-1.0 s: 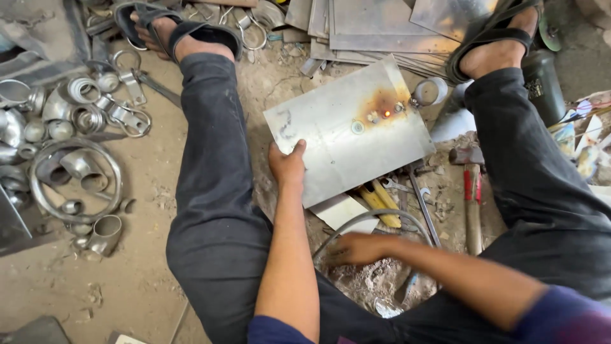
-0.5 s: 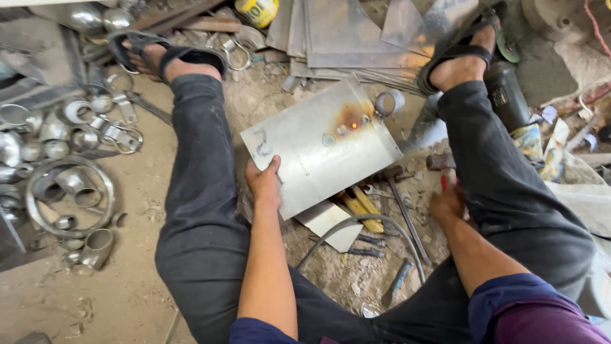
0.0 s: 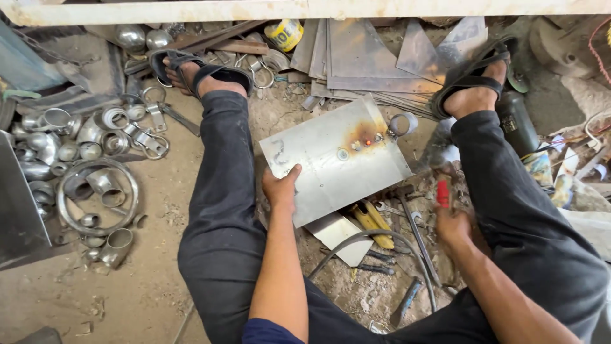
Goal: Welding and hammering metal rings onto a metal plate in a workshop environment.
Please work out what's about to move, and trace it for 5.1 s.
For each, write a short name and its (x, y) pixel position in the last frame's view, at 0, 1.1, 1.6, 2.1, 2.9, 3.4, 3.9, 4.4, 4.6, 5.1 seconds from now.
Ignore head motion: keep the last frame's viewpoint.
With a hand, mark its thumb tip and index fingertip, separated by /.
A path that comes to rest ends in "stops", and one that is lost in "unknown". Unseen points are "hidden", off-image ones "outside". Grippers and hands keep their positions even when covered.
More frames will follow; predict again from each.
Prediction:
hammer with red-banded wooden handle: (443, 193) (393, 151) (378, 159) (479, 122) (382, 151) (497, 115) (433, 114) (386, 142) (537, 102) (495, 95)
right hand: (436, 205)/(447, 215) (406, 168)/(399, 185) (394, 172)/(401, 178) (473, 140)/(443, 149) (393, 164)/(399, 181) (487, 138)/(460, 148) (445, 132)/(438, 154) (404, 159)/(407, 170) (499, 127)/(477, 133) (484, 121)/(468, 136)

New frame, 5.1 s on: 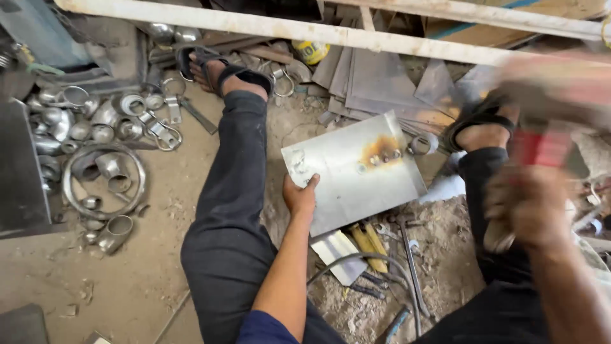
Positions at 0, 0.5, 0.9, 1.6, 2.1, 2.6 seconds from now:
hammer with red-banded wooden handle: (541, 145) (537, 141) (386, 195) (442, 156) (419, 173) (428, 174)
rectangular steel plate with welded rings: (353, 173) (357, 175) (363, 186) (354, 180) (362, 179) (362, 182)
left hand: (318, 176)/(303, 169) (322, 176)/(309, 169) (329, 185)/(314, 176) (319, 181)/(306, 176) stops
right hand: (521, 167)/(502, 179) (501, 184)/(494, 203) (403, 199)/(414, 214) (452, 182)/(452, 199) (436, 182)/(423, 207) (437, 195)/(440, 199)

